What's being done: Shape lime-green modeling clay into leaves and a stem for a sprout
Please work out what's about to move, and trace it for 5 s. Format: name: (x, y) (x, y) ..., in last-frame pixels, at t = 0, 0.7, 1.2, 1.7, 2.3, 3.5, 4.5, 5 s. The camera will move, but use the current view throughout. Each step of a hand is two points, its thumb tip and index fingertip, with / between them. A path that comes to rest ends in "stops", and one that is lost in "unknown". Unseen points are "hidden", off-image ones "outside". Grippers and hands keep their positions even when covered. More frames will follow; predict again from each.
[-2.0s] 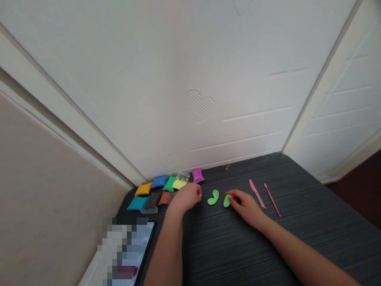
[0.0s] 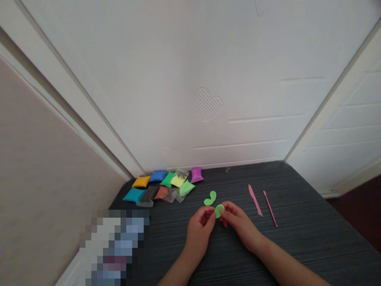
left hand: (217, 213)/(218, 211) (211, 213)/(213, 213) (213, 220)/(214, 211) (210, 219)/(212, 212) (201, 212)/(203, 210) (211, 219)/(212, 214) (212, 218)/(214, 215) (212, 219)/(215, 215)
right hand: (221, 211)/(219, 211) (218, 225)/(213, 209) (219, 221)/(215, 210) stops

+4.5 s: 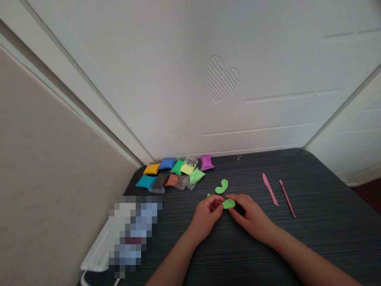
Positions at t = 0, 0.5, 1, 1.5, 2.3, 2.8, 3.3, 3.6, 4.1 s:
right hand: (232, 210)/(225, 197) (233, 209)/(225, 199) (232, 210)/(224, 200) (232, 210)/(224, 199) (232, 210)/(224, 200) (232, 210)/(225, 201) (231, 212)/(223, 203) (231, 209)/(225, 208) (232, 208)/(230, 211)

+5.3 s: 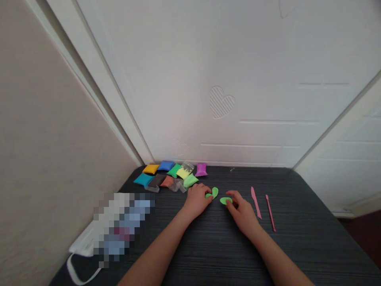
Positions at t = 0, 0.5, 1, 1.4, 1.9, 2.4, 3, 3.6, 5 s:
single lime-green clay leaf: (226, 200) (222, 202) (222, 203) (221, 205) (222, 206) (224, 201) (221, 202) (218, 208) (220, 201)
joined pair of lime-green clay leaves: (213, 193) (211, 199) (211, 205) (212, 206) (213, 207) (210, 202) (202, 192) (212, 194) (212, 194)
left hand: (213, 196)/(212, 195) (213, 201)/(213, 196) (214, 205)/(213, 204) (215, 206)/(214, 205) (216, 208)/(216, 206) (212, 202)/(211, 201) (203, 194)/(200, 186) (210, 195)/(211, 185) (214, 202)/(216, 205)
right hand: (229, 201)/(226, 196) (224, 207)/(222, 199) (223, 208)/(221, 199) (223, 208)/(218, 199) (222, 209)/(217, 199) (225, 206)/(221, 196) (222, 208)/(219, 200) (220, 213)/(217, 204) (221, 207)/(219, 198)

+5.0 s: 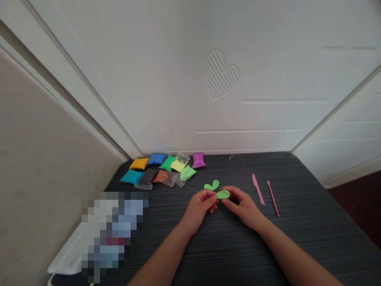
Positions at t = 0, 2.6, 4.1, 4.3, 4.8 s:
single lime-green clay leaf: (223, 194) (227, 188) (222, 198) (223, 199) (223, 202)
left hand: (217, 196)/(218, 198) (223, 205)/(225, 201) (219, 202)/(220, 199) (218, 203)/(221, 199) (219, 206)/(223, 202)
right hand: (224, 200)/(221, 191) (228, 196)/(228, 200) (227, 203)/(225, 199) stops

